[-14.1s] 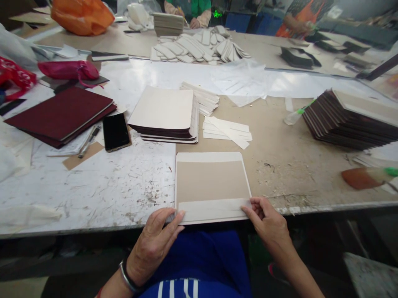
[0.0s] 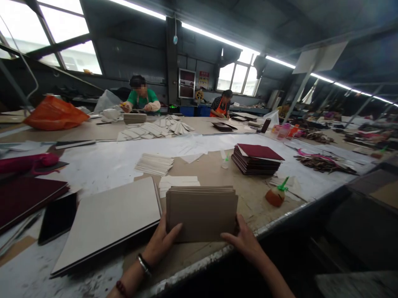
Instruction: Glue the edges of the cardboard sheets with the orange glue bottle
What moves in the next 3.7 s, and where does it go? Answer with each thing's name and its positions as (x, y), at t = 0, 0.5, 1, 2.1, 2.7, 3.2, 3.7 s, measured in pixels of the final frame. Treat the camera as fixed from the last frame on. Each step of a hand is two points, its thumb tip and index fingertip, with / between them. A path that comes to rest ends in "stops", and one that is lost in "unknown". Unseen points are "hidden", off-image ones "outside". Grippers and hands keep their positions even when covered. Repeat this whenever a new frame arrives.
stack of brown cardboard sheets: (201, 215) (209, 211) (210, 213) (209, 257) (208, 266) (208, 207) (203, 207)
left hand: (183, 220)/(176, 206) (186, 214)/(178, 203) (186, 220)/(181, 209) outside/(182, 273) outside (196, 194)/(187, 192) (187, 181)/(183, 187)
right hand: (224, 228)/(229, 209) (228, 210)/(239, 203) unknown

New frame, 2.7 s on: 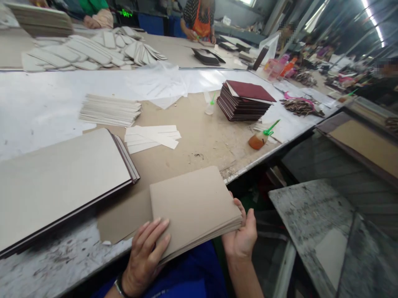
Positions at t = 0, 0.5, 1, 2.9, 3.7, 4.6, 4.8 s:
stack of brown cardboard sheets: (193, 210) (190, 160) (185, 159) (186, 165) stops
orange glue bottle with green nozzle: (257, 141) (257, 141) (257, 141) hidden (187, 150) (192, 158) (185, 149)
left hand: (163, 251)/(169, 240) (172, 148)/(159, 146) (160, 132)/(157, 140) (181, 207)/(183, 195) (154, 198)/(164, 189) stops
right hand: (250, 208)/(237, 202) (238, 122)/(228, 125) (207, 136)/(205, 146) unknown

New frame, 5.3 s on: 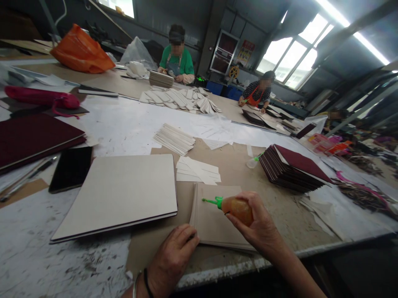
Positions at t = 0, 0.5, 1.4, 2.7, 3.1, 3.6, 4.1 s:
orange glue bottle with green nozzle: (237, 209) (243, 233) (281, 262) (301, 234) (318, 264) (306, 254) (283, 249)
left hand: (192, 245)/(201, 240) (195, 246)/(202, 241) (196, 247)/(204, 243) (190, 247)/(199, 241) (192, 246)/(201, 241) (192, 245)/(202, 242) (195, 243)/(198, 226)
right hand: (231, 212)/(236, 199) (238, 237)/(241, 220) (274, 266)/(278, 247) (293, 236)/(298, 224) (309, 266)/(311, 248) (320, 247)/(303, 236) (291, 239)/(283, 229)

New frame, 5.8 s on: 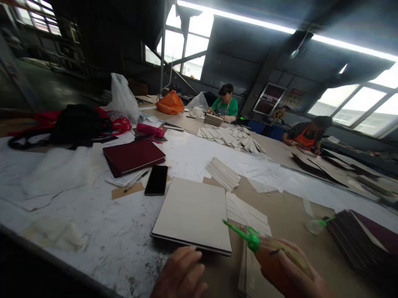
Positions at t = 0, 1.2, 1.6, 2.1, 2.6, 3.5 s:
orange glue bottle with green nozzle: (278, 263) (198, 196) (198, 210) (195, 200) (196, 212) (221, 238)
left hand: (198, 278)/(204, 269) (146, 239)/(155, 230) (147, 237)/(153, 231) (147, 236)/(153, 231) (147, 235)/(153, 231) (151, 238)/(155, 234)
right hand: (280, 250)/(275, 242) (190, 198)/(200, 189) (191, 212)/(200, 200) (188, 202)/(197, 191) (189, 215)/(197, 203) (214, 240)/(219, 225)

